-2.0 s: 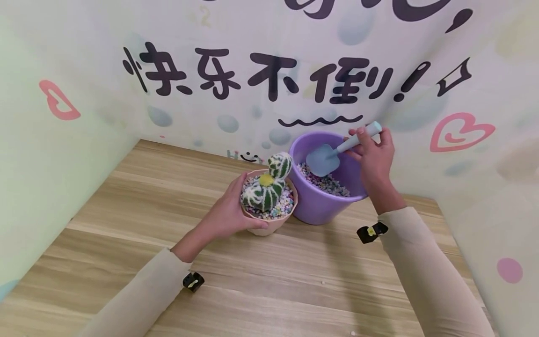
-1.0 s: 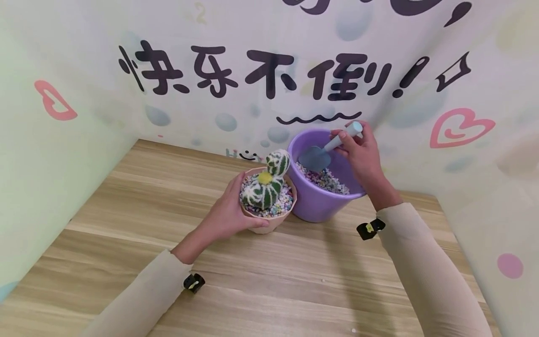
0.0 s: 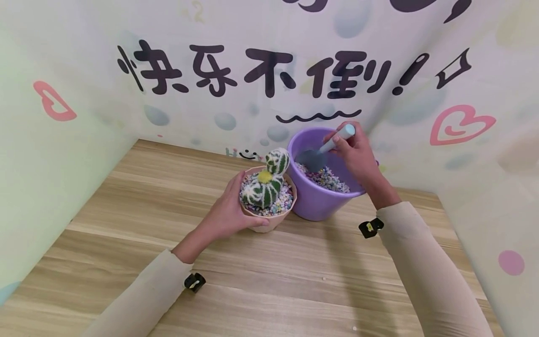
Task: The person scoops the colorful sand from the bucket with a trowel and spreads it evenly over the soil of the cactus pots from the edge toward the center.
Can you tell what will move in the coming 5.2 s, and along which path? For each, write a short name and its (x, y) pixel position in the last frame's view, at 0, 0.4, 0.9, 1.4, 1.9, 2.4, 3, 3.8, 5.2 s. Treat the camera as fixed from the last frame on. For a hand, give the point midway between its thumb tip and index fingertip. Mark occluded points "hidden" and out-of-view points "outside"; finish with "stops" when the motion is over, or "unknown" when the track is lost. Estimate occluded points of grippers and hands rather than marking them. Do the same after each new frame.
light blue trowel: (323, 151) (324, 155) (328, 161) (330, 162) (330, 164) (330, 166) (331, 163) (335, 154) (350, 155)
right hand: (333, 134) (332, 135) (336, 134) (339, 134) (342, 135) (346, 136) (352, 136) (363, 133) (383, 132)

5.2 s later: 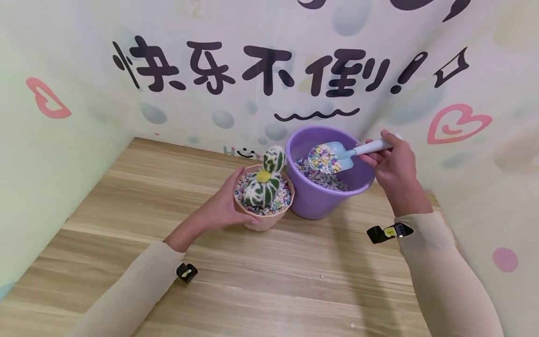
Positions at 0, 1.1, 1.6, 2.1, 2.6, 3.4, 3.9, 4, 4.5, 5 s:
light blue trowel: (349, 154) (349, 172) (347, 179) (346, 187) (345, 194) (333, 206) (328, 209) stops
right hand: (382, 131) (383, 152) (382, 159) (382, 168) (383, 177) (367, 186) (364, 190) stops

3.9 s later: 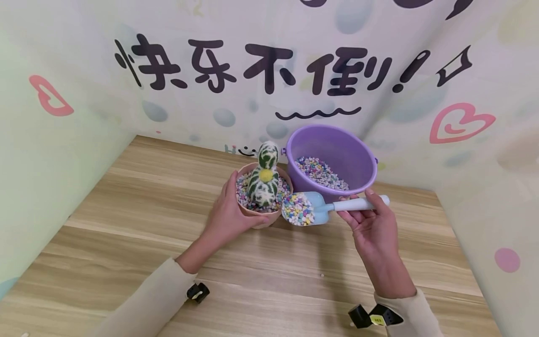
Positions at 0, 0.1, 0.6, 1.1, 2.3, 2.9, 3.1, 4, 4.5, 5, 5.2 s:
light blue trowel: (328, 208) (329, 208) (327, 206) (326, 206) (323, 202) (323, 200) (323, 200) (321, 200) (316, 200) (313, 200) (311, 201)
right hand: (364, 189) (364, 189) (363, 189) (362, 188) (359, 187) (360, 185) (360, 184) (356, 180) (351, 176) (346, 173) (344, 173)

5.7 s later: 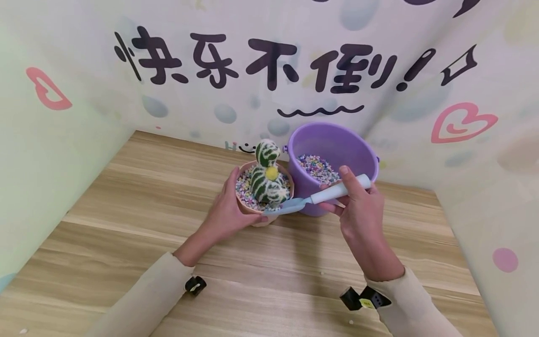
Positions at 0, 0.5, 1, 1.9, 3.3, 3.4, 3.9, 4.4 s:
light blue trowel: (309, 200) (309, 198) (321, 195) (320, 179) (347, 143) (348, 143) (350, 144) (345, 148)
pink pot with cactus: (264, 190) (264, 190) (263, 190) (263, 190) (264, 184) (264, 183) (263, 179) (262, 176)
left hand: (252, 191) (252, 190) (252, 191) (252, 191) (252, 186) (252, 185) (254, 181) (254, 177)
right hand: (343, 169) (343, 166) (355, 165) (350, 149) (380, 104) (380, 104) (378, 106) (369, 110)

